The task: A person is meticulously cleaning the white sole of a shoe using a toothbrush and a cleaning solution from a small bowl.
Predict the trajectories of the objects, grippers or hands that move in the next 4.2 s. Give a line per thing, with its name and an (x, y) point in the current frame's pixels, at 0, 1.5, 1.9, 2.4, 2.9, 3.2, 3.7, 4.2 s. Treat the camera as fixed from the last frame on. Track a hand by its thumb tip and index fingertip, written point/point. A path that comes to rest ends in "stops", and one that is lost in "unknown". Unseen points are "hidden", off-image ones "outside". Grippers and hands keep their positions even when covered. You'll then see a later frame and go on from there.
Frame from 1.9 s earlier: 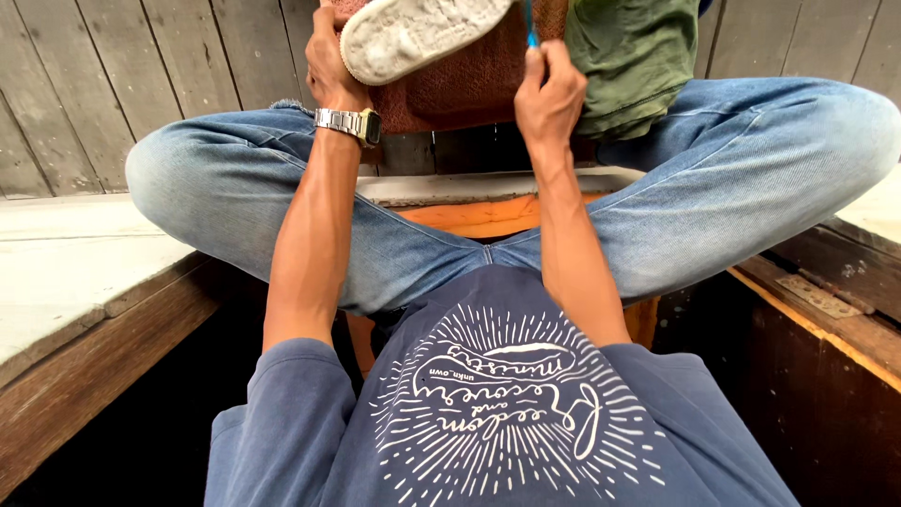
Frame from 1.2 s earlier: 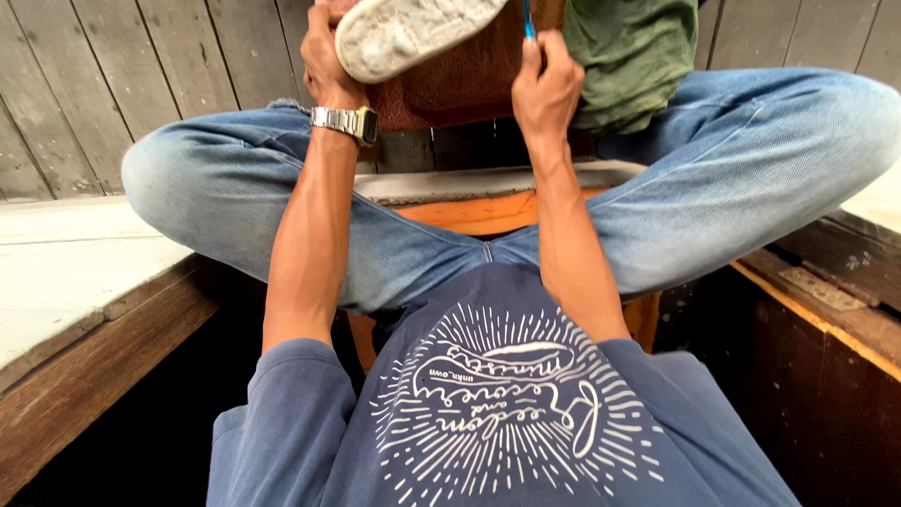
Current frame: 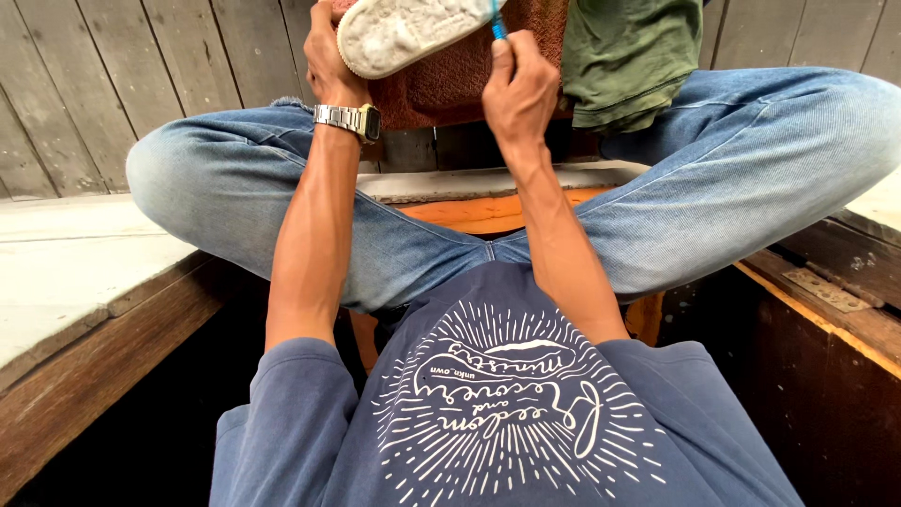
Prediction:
blue toothbrush: (497, 23) (503, 34) (500, 28) (482, 42) (502, 38) (475, 58) (471, 46) (483, 49)
left hand: (325, 7)/(355, 30) (323, 6)/(350, 30) (335, 23)/(361, 38) (350, 32)/(344, 45) (345, 42)/(334, 46) (346, 34)/(349, 53) stops
right hand: (504, 44)/(506, 63) (508, 60)/(508, 78) (506, 49)/(508, 62) (496, 63)/(502, 77) (506, 58)/(510, 73) (492, 87)/(497, 102) (479, 72)/(481, 90) (493, 75)/(498, 90)

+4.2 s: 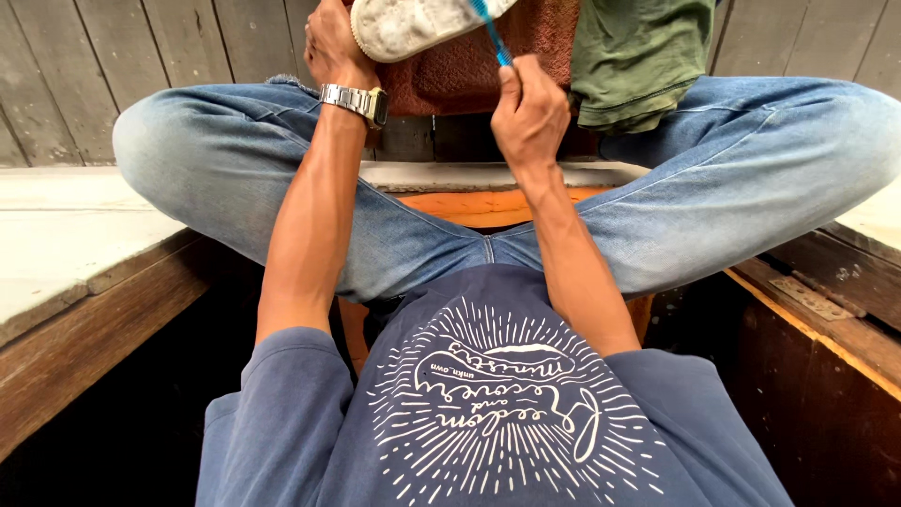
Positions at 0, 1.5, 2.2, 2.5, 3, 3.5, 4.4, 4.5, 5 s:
blue toothbrush: (494, 35) (464, 40) (437, 55) (440, 50) (465, 46) (444, 47) (491, 44) (470, 47) (447, 57)
left hand: (348, 9)/(352, 32) (340, 15)/(342, 25) (342, 24)/(321, 11) (352, 26)/(323, 16) (359, 28)/(319, 12) (350, 25)/(333, 24) (348, 26)/(334, 23) (356, 29)/(330, 22) (359, 29)/(315, 12)
right hand: (503, 63)/(506, 79) (481, 62)/(487, 77) (459, 80)/(470, 96) (457, 75)/(471, 88) (477, 73)/(487, 87) (460, 66)/(475, 83) (497, 66)/(507, 83) (481, 68)/(490, 84) (471, 81)/(482, 94)

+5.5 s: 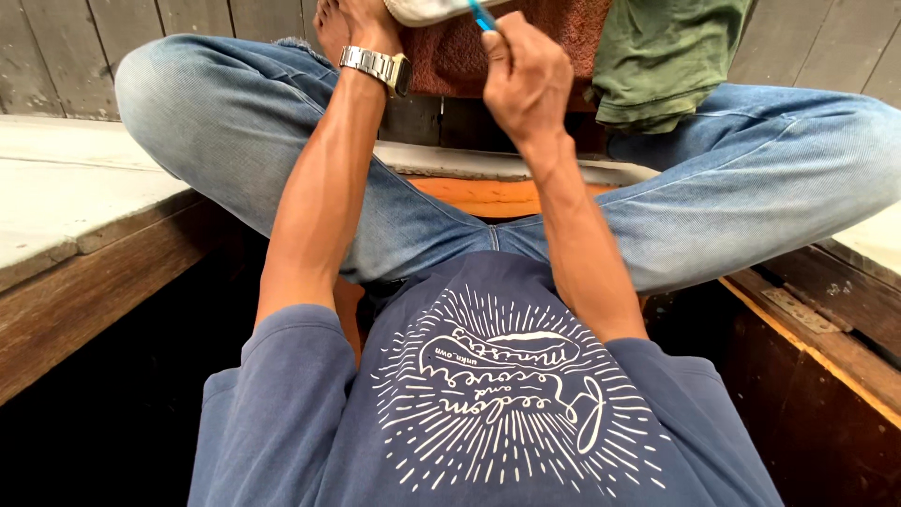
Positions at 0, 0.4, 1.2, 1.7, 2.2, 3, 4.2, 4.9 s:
white-soled shoe: (442, 7) (455, 1) (455, 5) (436, 10) (452, 8) (451, 5) (423, 8) (436, 5)
blue toothbrush: (480, 16) (460, 18) (466, 32) (479, 14) (448, 38) (467, 32) (489, 24) (509, 26)
right hand: (491, 37)/(501, 55) (483, 36)/(496, 56) (492, 52)/(504, 67) (487, 31)/(499, 46) (479, 59)/(493, 74) (492, 54)/(505, 70) (501, 44)/(512, 62) (516, 47)/(525, 69)

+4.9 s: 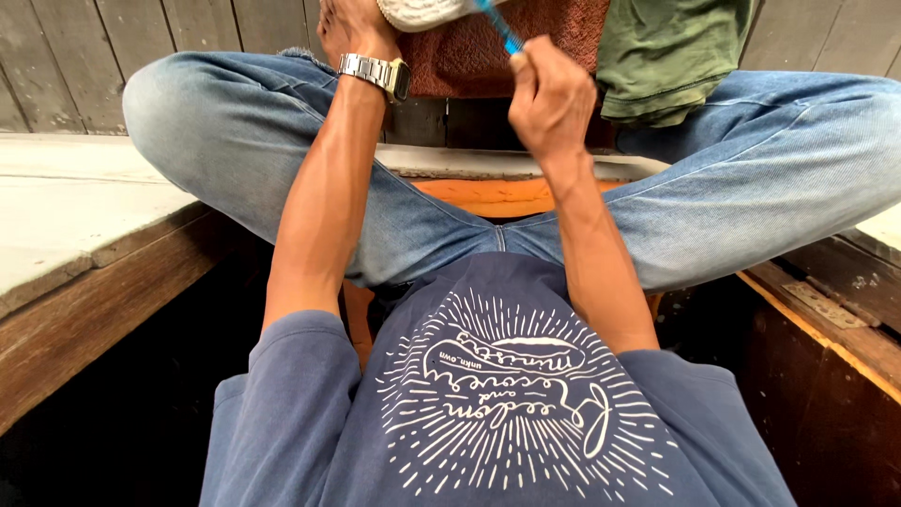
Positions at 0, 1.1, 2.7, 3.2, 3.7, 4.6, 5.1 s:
white-soled shoe: (435, 8) (436, 10) (463, 4) hidden hidden outside outside
blue toothbrush: (503, 28) (516, 20) (467, 33) (495, 17) (481, 17) (510, 31) (549, 14)
left hand: outside/(361, 2) outside (356, 0)/outside unknown
right hand: (510, 49)/(521, 69) (524, 39)/(531, 57) (490, 56)/(500, 72) (507, 48)/(516, 66) (503, 49)/(512, 65) (535, 68)/(539, 84) (553, 62)/(555, 81)

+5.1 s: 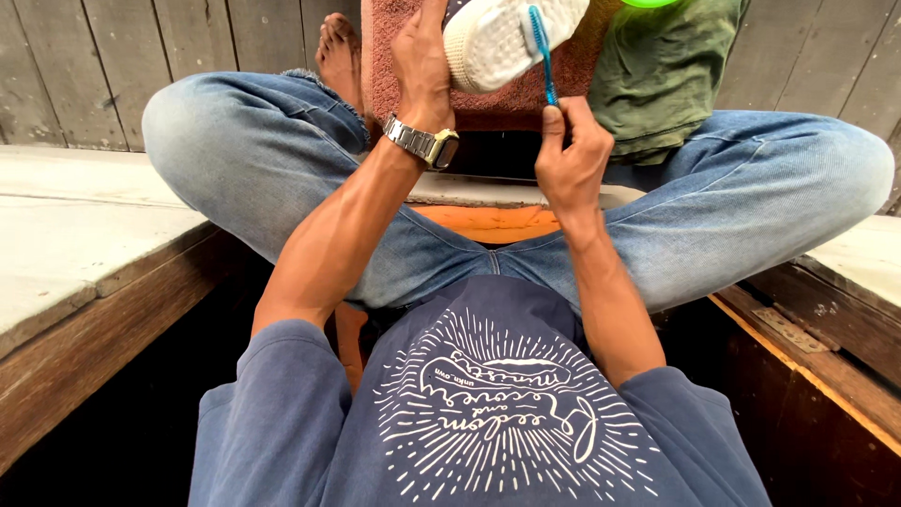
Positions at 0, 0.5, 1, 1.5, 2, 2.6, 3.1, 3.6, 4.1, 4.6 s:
white-soled shoe: (514, 28) (502, 27) (501, 31) (505, 33) (504, 33) (501, 32) (494, 33) (493, 39) (492, 38) (485, 43)
blue toothbrush: (546, 66) (505, 89) (521, 73) (516, 80) (511, 84) (528, 62) (503, 82) (496, 76) (507, 82) (488, 86)
left hand: outside/(460, 28) outside/(444, 23) outside/(435, 30) outside/(437, 33) outside/(435, 34) outside/(435, 36) outside/(416, 32) outside/(414, 31) outside/(420, 28) (408, 3)/(404, 28)
right hand: (549, 111)/(550, 127) (518, 130)/(519, 138) (524, 119)/(523, 128) (522, 123)/(519, 132) (522, 126)/(519, 134) (532, 109)/(529, 119) (518, 121)/(515, 128) (511, 116)/(510, 124) (519, 118)/(517, 125) (506, 119)/(505, 127)

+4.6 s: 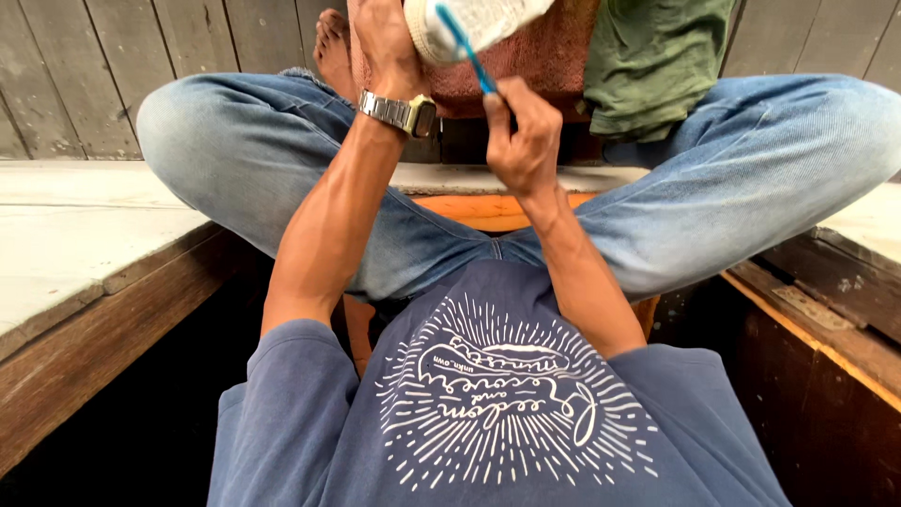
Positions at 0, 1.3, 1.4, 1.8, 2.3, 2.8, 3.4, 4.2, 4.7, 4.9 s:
blue toothbrush: (473, 59) (468, 52) (482, 67) (499, 41) (469, 54) (504, 41) (497, 46) (484, 40) (513, 42) (488, 53)
left hand: outside/(389, 9) outside/(376, 7) outside/(379, 11) outside/(374, 6) outside/(386, 2) outside/(390, 1) outside/(381, 3) outside outside outside/(383, 0)
right hand: (493, 92)/(494, 101) (496, 87)/(499, 101) (503, 95)/(508, 110) (512, 79)/(516, 92) (497, 86)/(500, 101) (513, 80)/(515, 94) (509, 83)/(512, 96) (502, 75)/(508, 92) (522, 82)/(520, 94) (509, 87)/(509, 98)

